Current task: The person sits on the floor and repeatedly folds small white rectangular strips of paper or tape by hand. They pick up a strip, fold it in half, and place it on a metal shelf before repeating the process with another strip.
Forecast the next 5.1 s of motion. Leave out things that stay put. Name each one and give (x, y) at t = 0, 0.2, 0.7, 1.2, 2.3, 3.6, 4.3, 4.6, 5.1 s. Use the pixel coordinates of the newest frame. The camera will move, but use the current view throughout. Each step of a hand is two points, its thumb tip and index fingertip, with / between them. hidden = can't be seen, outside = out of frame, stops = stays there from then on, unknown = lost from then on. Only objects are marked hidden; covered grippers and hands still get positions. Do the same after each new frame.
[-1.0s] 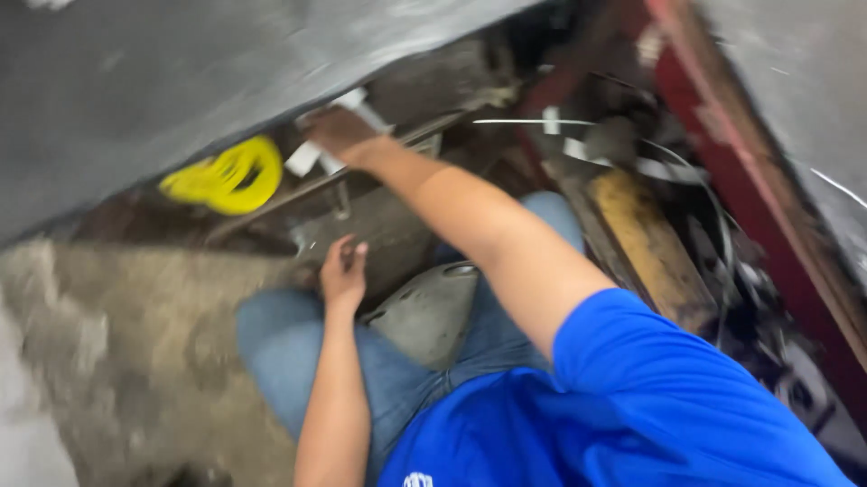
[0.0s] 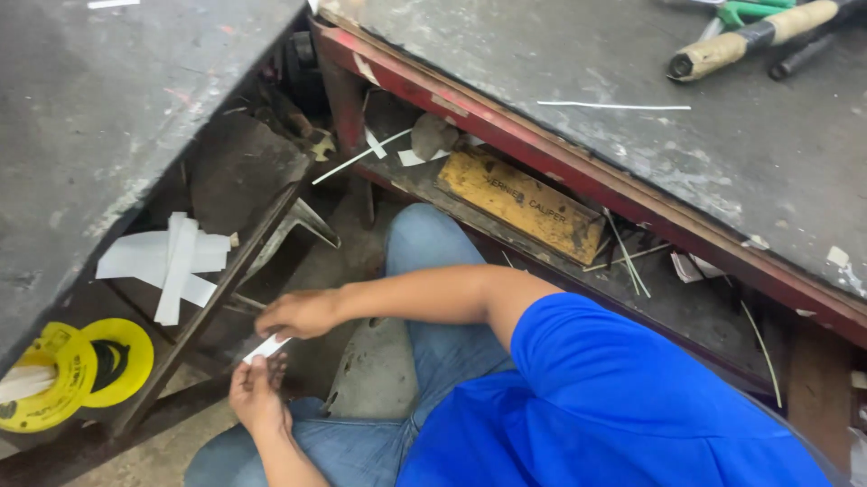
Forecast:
white paper strip: (267, 349) (287, 337) (291, 340) (269, 358) (326, 375) (346, 410) (352, 402) (319, 410) (317, 337)
left hand: (258, 356)/(257, 358) (265, 354)/(266, 355) (265, 360)/(265, 353) (256, 367)/(247, 357) (325, 376)/(323, 374) (327, 444)/(325, 439) (319, 447)/(316, 449) (293, 452)/(290, 452) (299, 369)/(292, 364)
right hand: (277, 337)/(266, 336) (301, 339)/(290, 328) (299, 345)/(292, 334) (291, 353)/(289, 350) (329, 372)/(334, 373) (362, 387)/(374, 386) (382, 364)/(391, 363) (389, 317)/(394, 317) (318, 357)/(299, 347)

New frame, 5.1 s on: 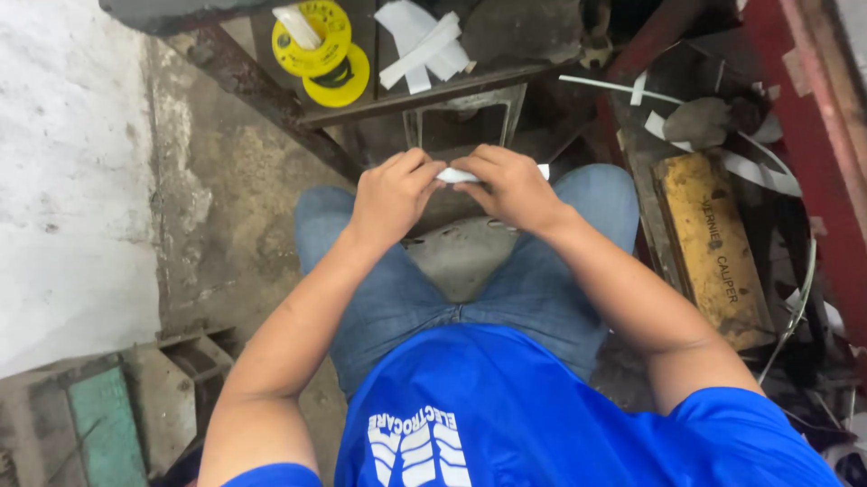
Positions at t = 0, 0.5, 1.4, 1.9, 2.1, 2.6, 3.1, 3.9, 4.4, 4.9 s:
white paper strip: (471, 174) (461, 171) (462, 173) (456, 172) (468, 172) (499, 176) (501, 175) (455, 167) (281, 13) hidden
left hand: (440, 182)/(439, 175) (444, 171)/(436, 181) (455, 171)/(455, 172) (464, 182)/(464, 158) (470, 176)/(470, 169) (495, 177)/(500, 173) (491, 167)/(492, 164) (445, 168)/(443, 160) (285, 11)/(282, 13) (310, 19)/outside
right hand: (458, 189)/(455, 168) (462, 175)/(465, 177) (468, 173)/(470, 173) (476, 175)/(479, 162) (480, 175)/(481, 170) (530, 186)/(529, 179) (525, 189)/(524, 174) (533, 176)/(530, 170) (534, 190)/(533, 192) (514, 202)/(515, 204)

